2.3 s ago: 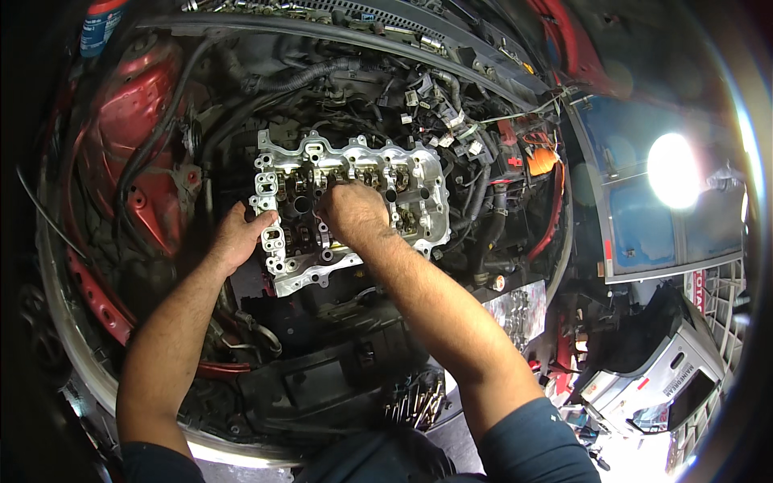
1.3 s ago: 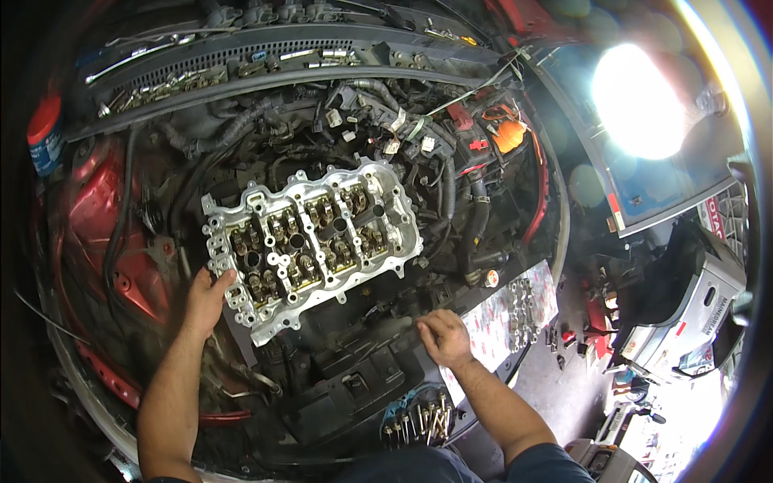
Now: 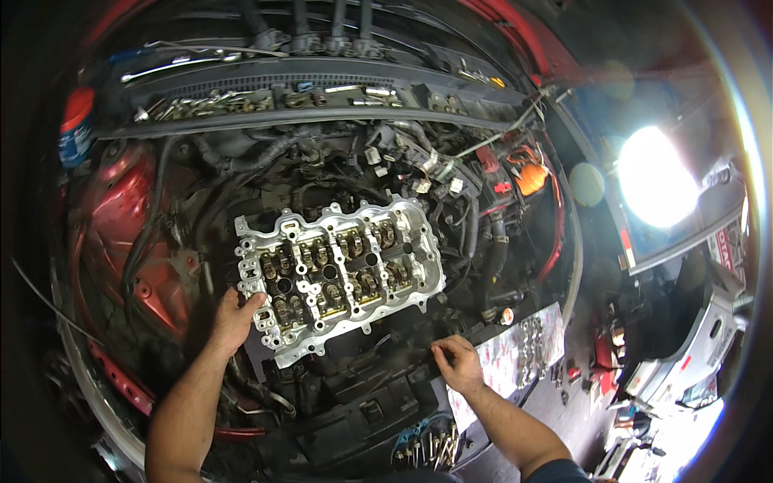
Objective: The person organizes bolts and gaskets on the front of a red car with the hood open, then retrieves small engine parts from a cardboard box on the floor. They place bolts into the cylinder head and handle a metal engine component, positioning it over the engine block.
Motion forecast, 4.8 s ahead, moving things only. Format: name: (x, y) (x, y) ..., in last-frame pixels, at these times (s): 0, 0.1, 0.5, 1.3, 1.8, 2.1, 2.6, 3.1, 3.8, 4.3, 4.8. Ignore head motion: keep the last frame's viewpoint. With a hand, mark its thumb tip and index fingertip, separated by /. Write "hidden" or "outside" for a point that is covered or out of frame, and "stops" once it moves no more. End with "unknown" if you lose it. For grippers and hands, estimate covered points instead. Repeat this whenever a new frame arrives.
camshaft bearing cap with round bosses: (308, 290) (308, 290) (309, 282) (344, 283) (379, 300) (379, 312) (407, 373) (398, 396) (318, 306) (306, 280) (305, 278)
left hand: (260, 295)/(261, 286) (262, 294)/(261, 286) (264, 293)/(260, 290) (260, 294)/(259, 286) (259, 294)/(259, 286) (262, 291)/(258, 284) (264, 276)/(264, 277) (269, 282)/(273, 286) (273, 302)/(272, 295) (277, 305)/(276, 299) (277, 306)/(275, 300)
right hand: (432, 348)/(434, 346) (408, 336)/(409, 330) (299, 304)/(318, 277) (348, 314)/(349, 294) (397, 315)/(373, 309) (402, 327)/(380, 316) (434, 378)/(418, 365) (415, 418)/(411, 387) (344, 344)/(348, 316) (313, 301)/(319, 274) (317, 300)/(317, 271)

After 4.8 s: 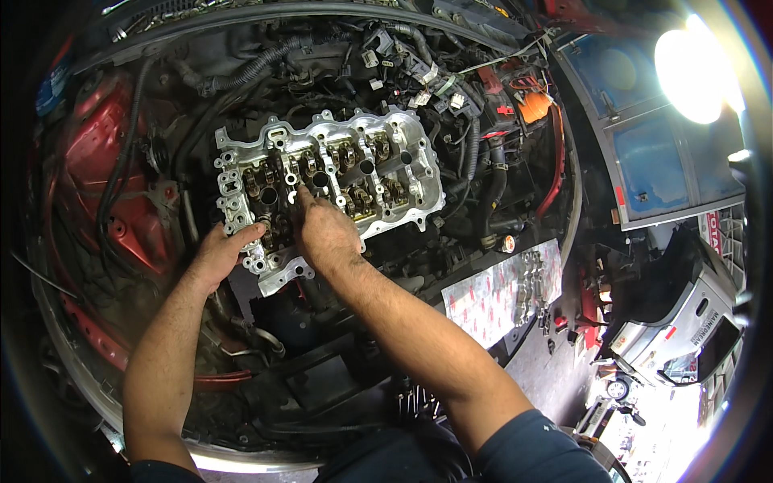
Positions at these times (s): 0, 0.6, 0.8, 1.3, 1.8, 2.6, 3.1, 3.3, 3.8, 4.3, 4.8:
aluminum camshaft housing: (327, 191) (328, 189) (329, 188) (327, 187) (314, 180) (327, 186) (327, 189) (329, 189) (324, 188) stops
plain camshaft bearing cap: (522, 287) (522, 287) (522, 287) (522, 287) (514, 286) (332, 171) (328, 180) (329, 181) (325, 182) (342, 177) (391, 199)
left hand: (260, 227)/(259, 224) (263, 227)/(259, 222) (260, 226)/(256, 223) (250, 226)/(246, 220) (234, 215)/(239, 212) (254, 226)/(251, 221) (255, 228)/(253, 221) (255, 228)/(251, 222) (250, 230)/(245, 223) (244, 237)/(239, 227) (242, 240)/(236, 227)
right hand: (305, 219)/(305, 188) (304, 239)/(305, 191) (300, 249)/(302, 202) (412, 269)/(411, 247) (522, 309)/(526, 302) (341, 195)/(352, 191) (342, 203)/(343, 188) (341, 213)/(338, 190) (336, 224)/(339, 190) (354, 198)/(362, 188) (419, 233)/(403, 225)

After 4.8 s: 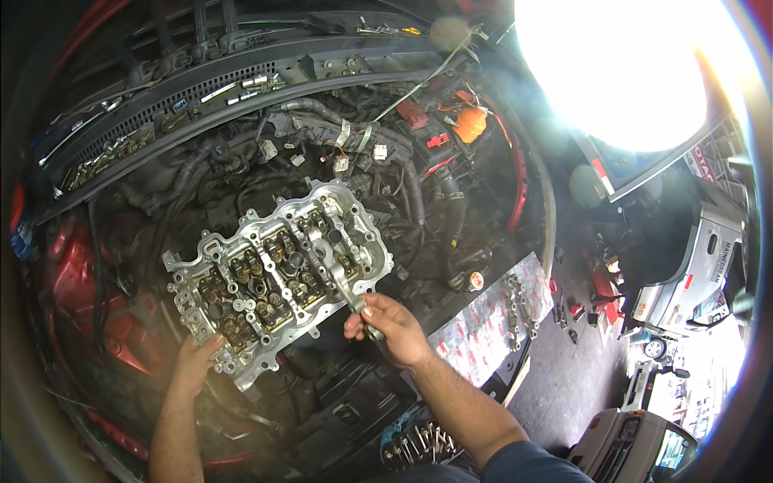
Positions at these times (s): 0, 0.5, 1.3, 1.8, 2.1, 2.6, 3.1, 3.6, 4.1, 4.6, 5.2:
plain camshaft bearing cap: (335, 278) (339, 315) (329, 277) (362, 316) (347, 338) (344, 336) (343, 334) (415, 213) (362, 192) (366, 185) (391, 161)
left hand: (217, 340)/(212, 326) (226, 342)/(224, 331) (224, 342)/(221, 329) (220, 336)/(220, 333) (256, 366)/(254, 374) (256, 375)/(236, 379) (251, 377)/(233, 380) (258, 382)/(241, 376) (197, 327)/(212, 323) (196, 326)/(211, 325) (181, 330)/(198, 324)
right hand: (364, 309)/(350, 302) (353, 352)/(341, 334) (336, 316)/(337, 299) (359, 358)/(362, 342) (350, 371)/(351, 353) (343, 366)/(346, 351) (342, 367)/(345, 353) (391, 238)/(399, 242) (355, 214)/(371, 211) (357, 210)/(371, 209) (375, 193)/(383, 194)

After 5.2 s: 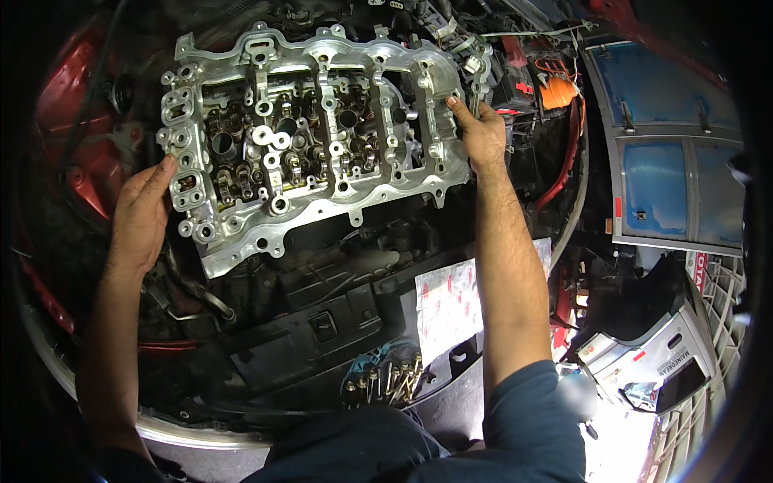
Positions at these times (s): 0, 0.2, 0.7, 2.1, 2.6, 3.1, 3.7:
aluminum camshaft housing: (316, 136) (312, 138) (305, 143) (304, 144) (304, 143) (300, 138) (291, 130)
camshaft bearing cap with round bosses: (271, 140) (263, 140) (257, 144) (256, 152) stops
plain camshaft bearing cap: (479, 78) (484, 81) (461, 83) (439, 96) (443, 96) (436, 96) (413, 84)
left hand: (162, 161)/(187, 160) (150, 162)/(176, 163) (160, 168)/(180, 169) (190, 177)/(200, 182) (190, 177)/(201, 179) (180, 177)/(192, 176) (231, 370)/(189, 337)
right hand: (450, 99)/(453, 106) (450, 102)/(452, 108) (432, 103)/(437, 109) (416, 110)/(426, 118) (414, 110)/(426, 119) (420, 106)/(427, 117) (406, 102)/(412, 112)

